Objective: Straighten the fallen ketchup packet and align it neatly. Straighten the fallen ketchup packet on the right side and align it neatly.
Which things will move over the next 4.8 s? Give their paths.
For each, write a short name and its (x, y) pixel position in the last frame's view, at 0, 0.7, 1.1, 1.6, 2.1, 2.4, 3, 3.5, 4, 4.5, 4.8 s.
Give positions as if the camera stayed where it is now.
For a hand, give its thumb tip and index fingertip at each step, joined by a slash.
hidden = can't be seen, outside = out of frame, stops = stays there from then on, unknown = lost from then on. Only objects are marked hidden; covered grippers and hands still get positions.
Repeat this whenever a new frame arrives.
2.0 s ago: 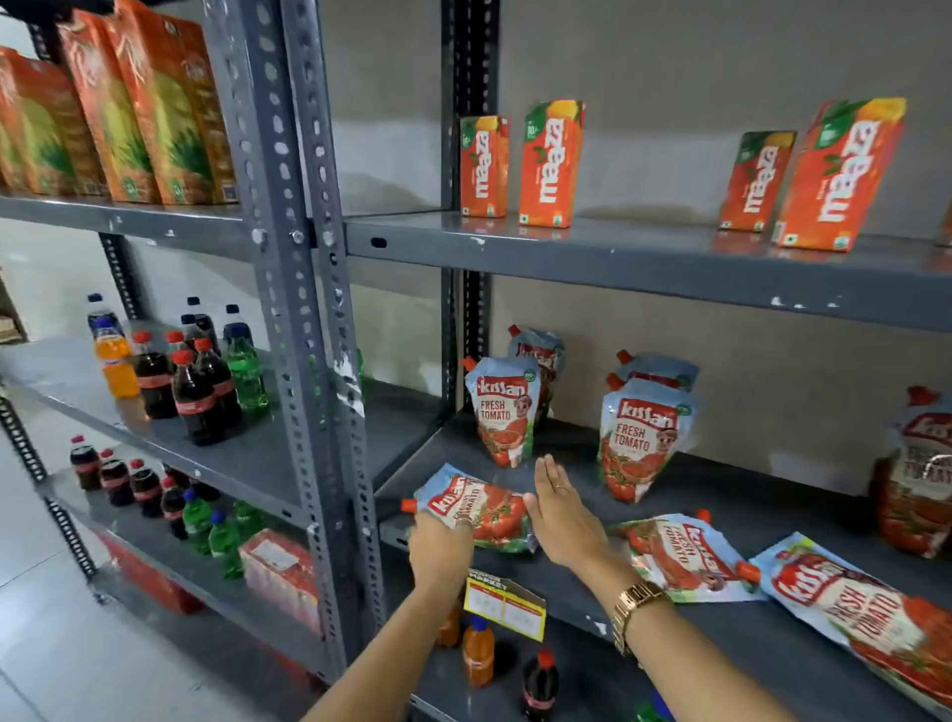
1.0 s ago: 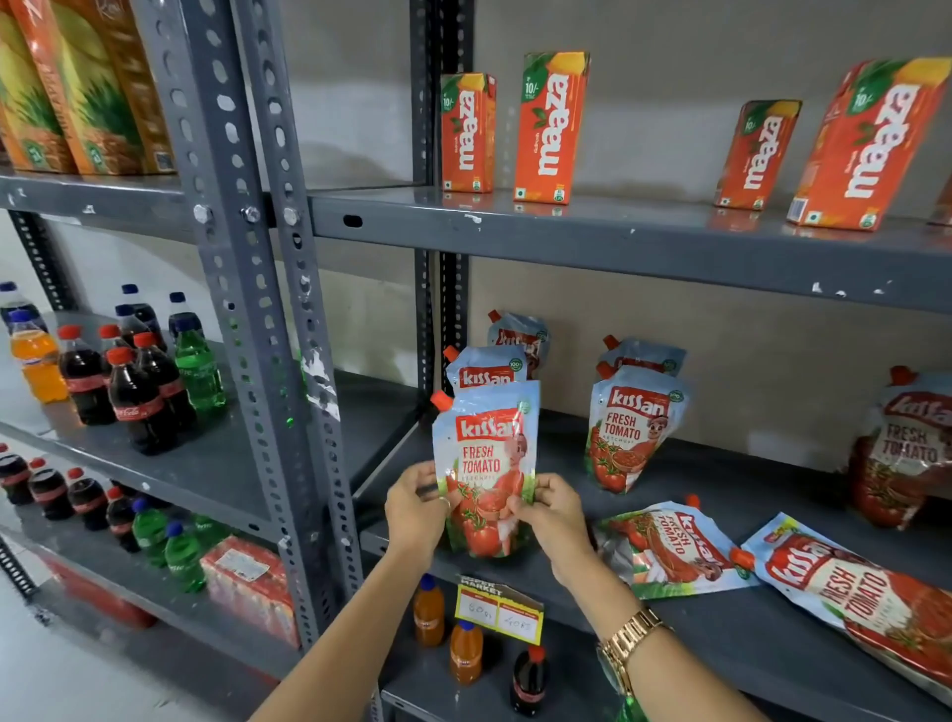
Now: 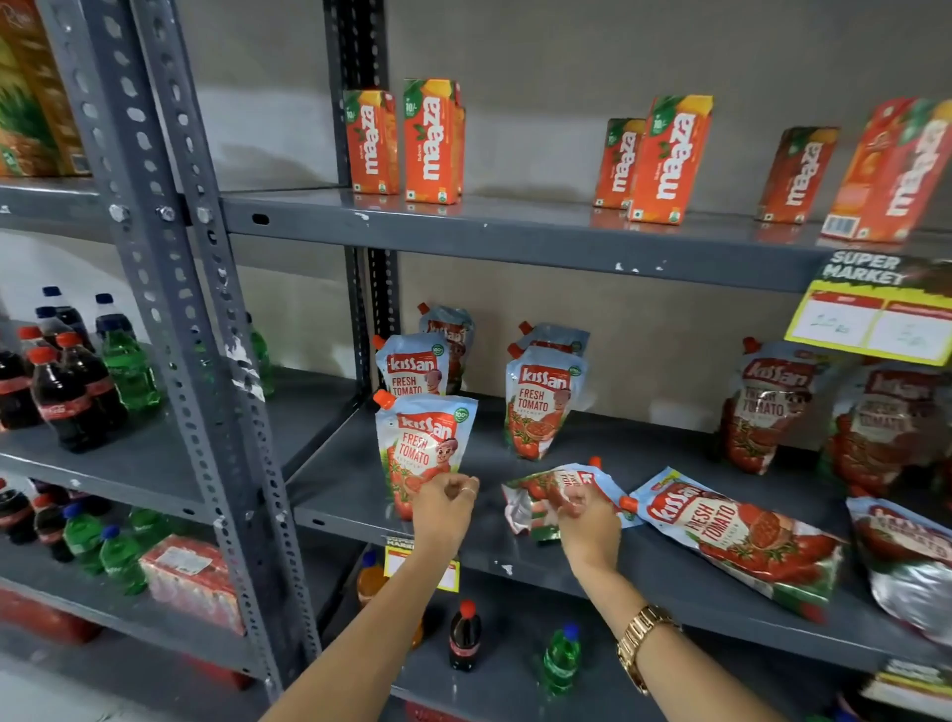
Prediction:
small Kissan ketchup pouch: (562, 499) (571, 502) (561, 522) (557, 480) stops
large Kissan ketchup pouch: (736, 536) (736, 536) (736, 536) (736, 536) (736, 536) (706, 529) (703, 544) (702, 557) (720, 486) (753, 500) (789, 505)
left hand: (470, 478)/(471, 485) (534, 491)/(507, 472) (539, 525)/(530, 527) (538, 536)/(523, 509) (543, 558)/(523, 530) (610, 559)/(596, 538) (737, 553)/(706, 558) (727, 560)/(705, 565) (701, 504)/(695, 490) (720, 506)/(700, 490) (801, 514)/(782, 483)
right hand: (558, 502)/(563, 494) (582, 535)/(579, 534) (567, 536)/(576, 534) (581, 514)/(590, 493) (681, 529)/(661, 504) (771, 517)/(757, 498) (788, 528)/(798, 545) (760, 548)/(748, 554) (786, 509)/(774, 504) (887, 516)/(876, 495) outside

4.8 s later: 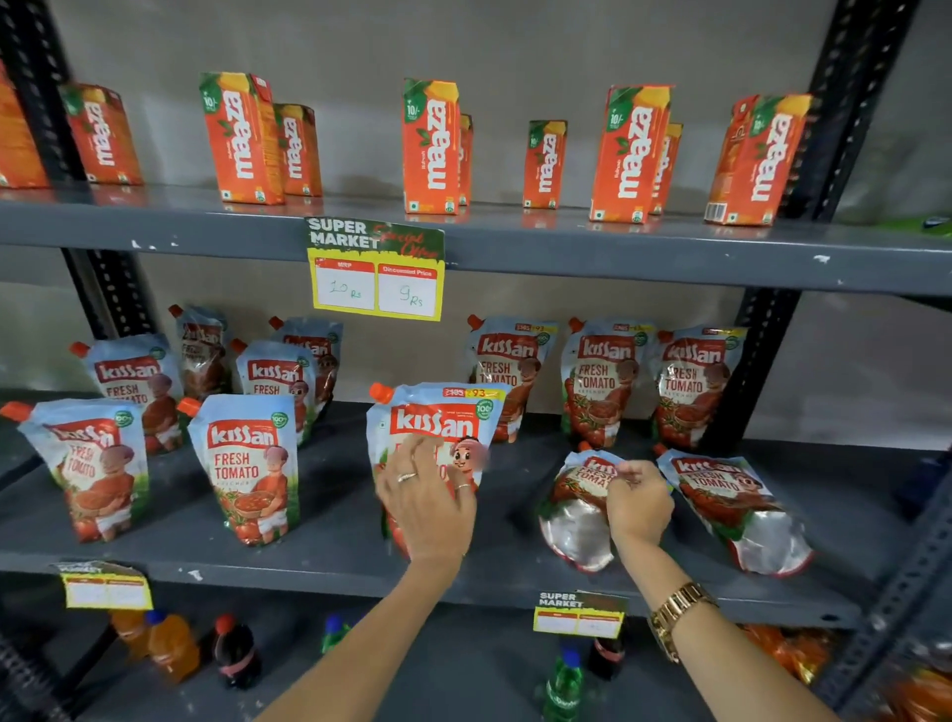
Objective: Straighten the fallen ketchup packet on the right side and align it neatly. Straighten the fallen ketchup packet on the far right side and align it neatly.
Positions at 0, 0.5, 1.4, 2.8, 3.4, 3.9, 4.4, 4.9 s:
large Kissan ketchup pouch: (585, 508) (601, 507) (594, 493) (590, 462) stops
large Kissan ketchup pouch: (735, 509) (735, 509) (735, 509) (726, 521) (718, 549) (794, 486) (809, 486) (789, 482)
left hand: (453, 474)/(432, 446) (566, 486)/(551, 494) (553, 486)/(554, 479) (685, 518)/(678, 533) (708, 557)/(689, 550) (761, 532)/(752, 471) (767, 555)/(748, 490) (763, 583)/(729, 517)
right hand: (622, 483)/(616, 468) (624, 513)/(639, 517) (623, 482)/(616, 480) (741, 518)/(761, 530) (752, 554)/(752, 559) (829, 501)/(823, 483) (838, 522)/(799, 530) (820, 516)/(781, 522)

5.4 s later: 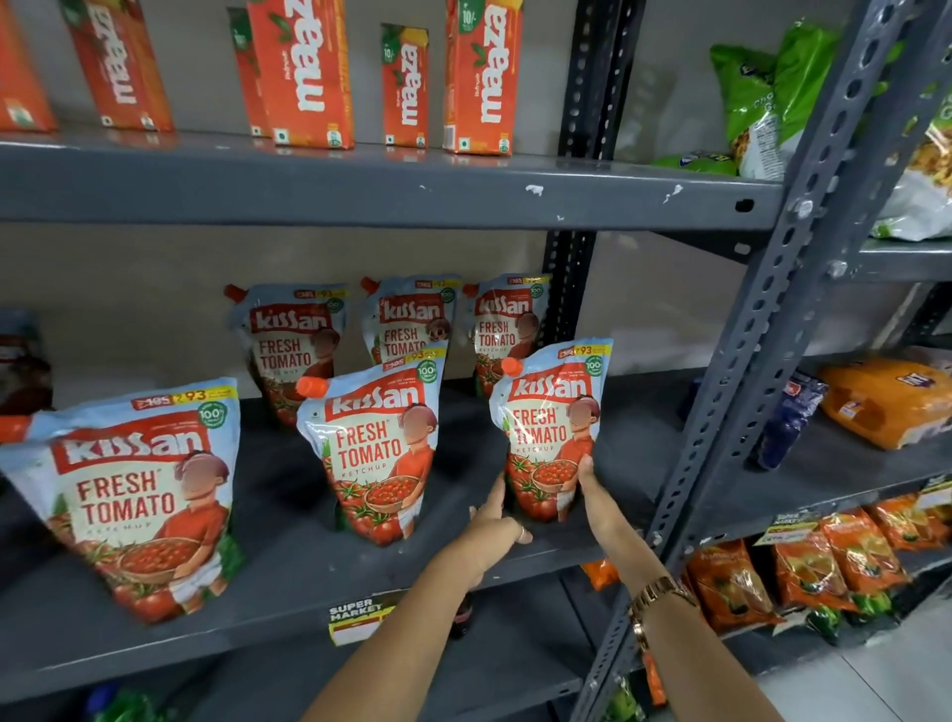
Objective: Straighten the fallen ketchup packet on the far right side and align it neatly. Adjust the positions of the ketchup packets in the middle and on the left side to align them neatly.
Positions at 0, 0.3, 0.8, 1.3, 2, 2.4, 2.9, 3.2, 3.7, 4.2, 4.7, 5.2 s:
large Kissan ketchup pouch: (138, 499) (138, 499) (138, 499) (138, 499) (138, 499) (138, 499) (156, 502) (184, 496) (246, 489) stops
large Kissan ketchup pouch: (376, 447) (376, 447) (376, 447) (391, 450) (432, 457) stops
left hand: (531, 539)/(504, 470) (504, 540)/(489, 493) (352, 530)/(340, 514) (370, 517)/(358, 485) (338, 531)/(337, 509) (195, 572)/(218, 556) (125, 572)/(120, 541) (161, 575)/(163, 532) (222, 561)/(212, 520) (45, 599)/(63, 570) outside outside
right hand: (579, 450)/(563, 464) (572, 493)/(580, 486) (461, 500)/(463, 484) (430, 489)/(423, 479) (442, 509)/(444, 494) (312, 525)/(309, 503) (245, 525)/(230, 541) (254, 522)/(247, 540) (293, 530)/(296, 531) (188, 567)/(186, 559) outside/(16, 562) outside

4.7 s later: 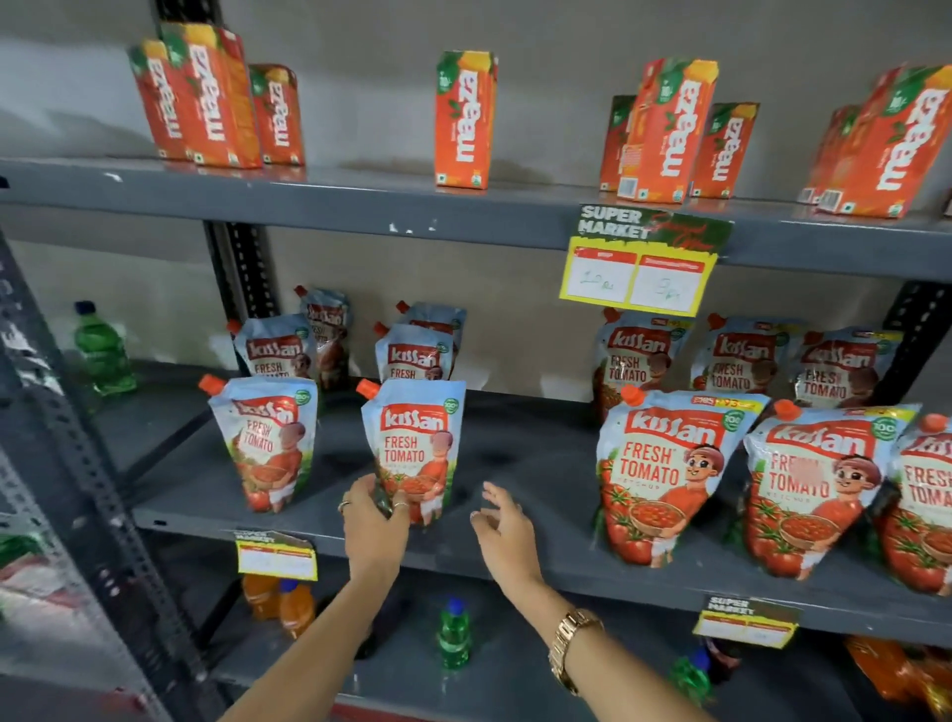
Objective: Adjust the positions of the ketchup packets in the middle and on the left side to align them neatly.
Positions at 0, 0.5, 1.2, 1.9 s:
small Kissan ketchup pouch: (414, 448) (389, 442) (379, 443) (379, 443)
left hand: (401, 497)/(379, 475) (367, 491)/(357, 455) (296, 486)/(302, 481) (238, 468)/(228, 450)
right hand: (473, 513)/(478, 483) (406, 505)/(418, 476) (381, 500)/(376, 495) (275, 505)/(301, 459)

